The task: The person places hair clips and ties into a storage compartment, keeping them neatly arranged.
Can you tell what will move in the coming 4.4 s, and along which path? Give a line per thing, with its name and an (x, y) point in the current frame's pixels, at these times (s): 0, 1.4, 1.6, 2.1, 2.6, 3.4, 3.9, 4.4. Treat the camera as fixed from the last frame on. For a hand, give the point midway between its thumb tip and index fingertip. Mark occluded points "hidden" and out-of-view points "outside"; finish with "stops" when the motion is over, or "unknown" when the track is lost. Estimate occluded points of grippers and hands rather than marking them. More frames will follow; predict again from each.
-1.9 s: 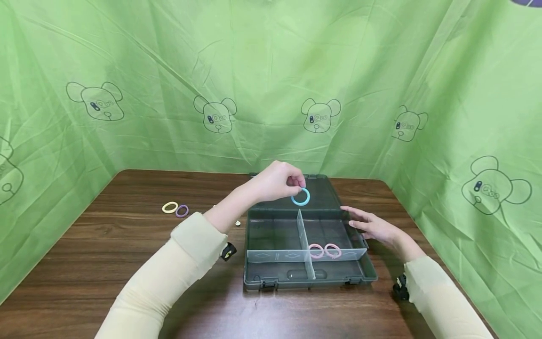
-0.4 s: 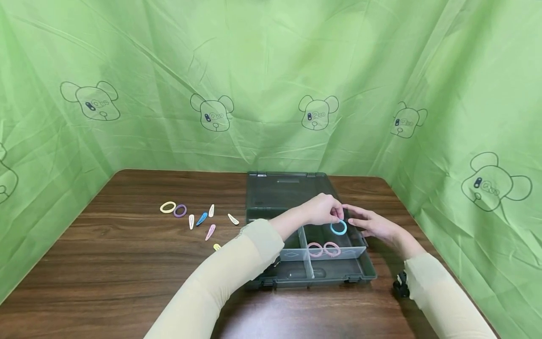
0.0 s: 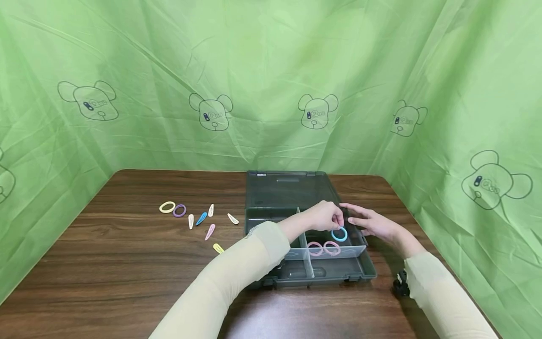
blue hair tie: (340, 234) (347, 249) stops
left hand: (340, 229) (345, 241) (346, 242) (343, 237) (341, 247) (315, 252) (286, 241) (241, 223)

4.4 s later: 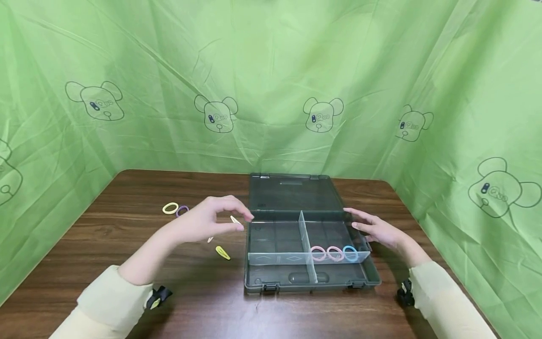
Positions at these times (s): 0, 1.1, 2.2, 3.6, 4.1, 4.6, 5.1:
purple hair tie: (183, 209) (183, 209) (182, 211) (183, 211) (185, 207) (188, 203) (201, 198)
left hand: (245, 226) (188, 203) (178, 207) (182, 207) (184, 203) (185, 197) (195, 193)

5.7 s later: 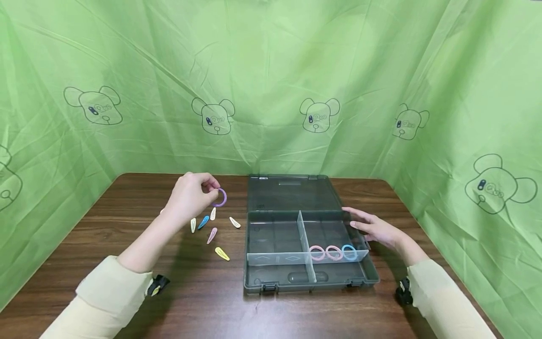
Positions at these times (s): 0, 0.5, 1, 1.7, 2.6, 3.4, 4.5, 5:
purple hair tie: (218, 198) (243, 196) (267, 200) (299, 206) (319, 226) (314, 235) stops
left hand: (214, 191) (240, 189) (265, 193) (302, 200) (324, 225) (318, 233) (319, 229) (312, 220)

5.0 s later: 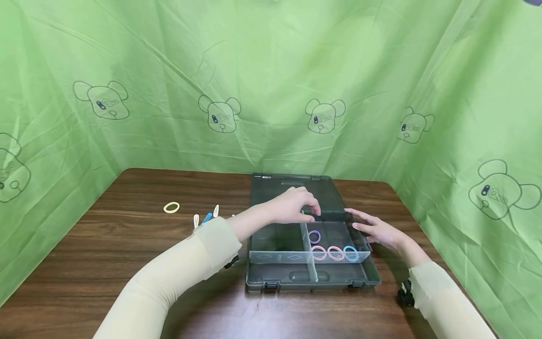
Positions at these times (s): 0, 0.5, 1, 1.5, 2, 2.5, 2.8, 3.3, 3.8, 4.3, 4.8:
left hand: (316, 219) (302, 215) (280, 211) (254, 210) (220, 204) (190, 199) (178, 201) (168, 203) (165, 206) stops

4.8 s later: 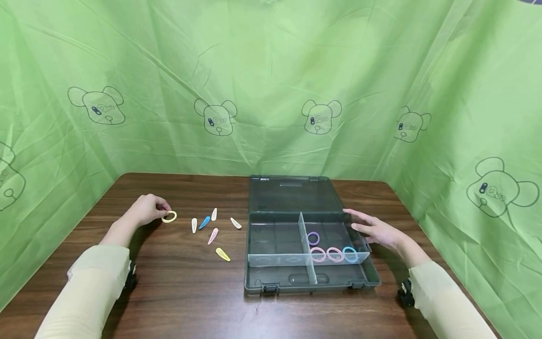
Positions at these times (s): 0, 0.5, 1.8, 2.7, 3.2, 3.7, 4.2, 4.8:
yellow hair tie: (169, 217) (173, 215) (197, 199) (235, 190) (267, 190) (292, 194) (314, 204) (324, 220)
left hand: (164, 214) (168, 212) (188, 195) (228, 184) (263, 184) (291, 188) (313, 199) (325, 215)

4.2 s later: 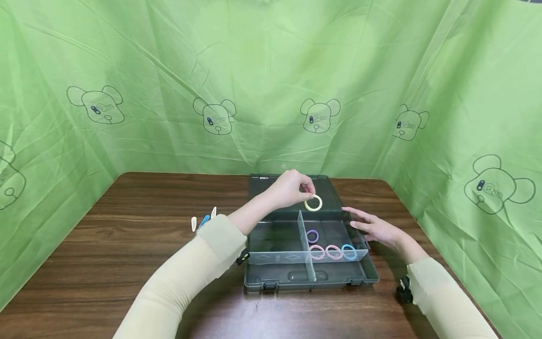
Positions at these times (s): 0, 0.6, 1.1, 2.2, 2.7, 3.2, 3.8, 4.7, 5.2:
yellow hair tie: (313, 202) (323, 218) (324, 232) (328, 238) stops
left hand: (312, 197) (324, 213) (326, 228) (331, 234) (331, 231) (329, 227) (326, 230) (302, 226) (269, 221)

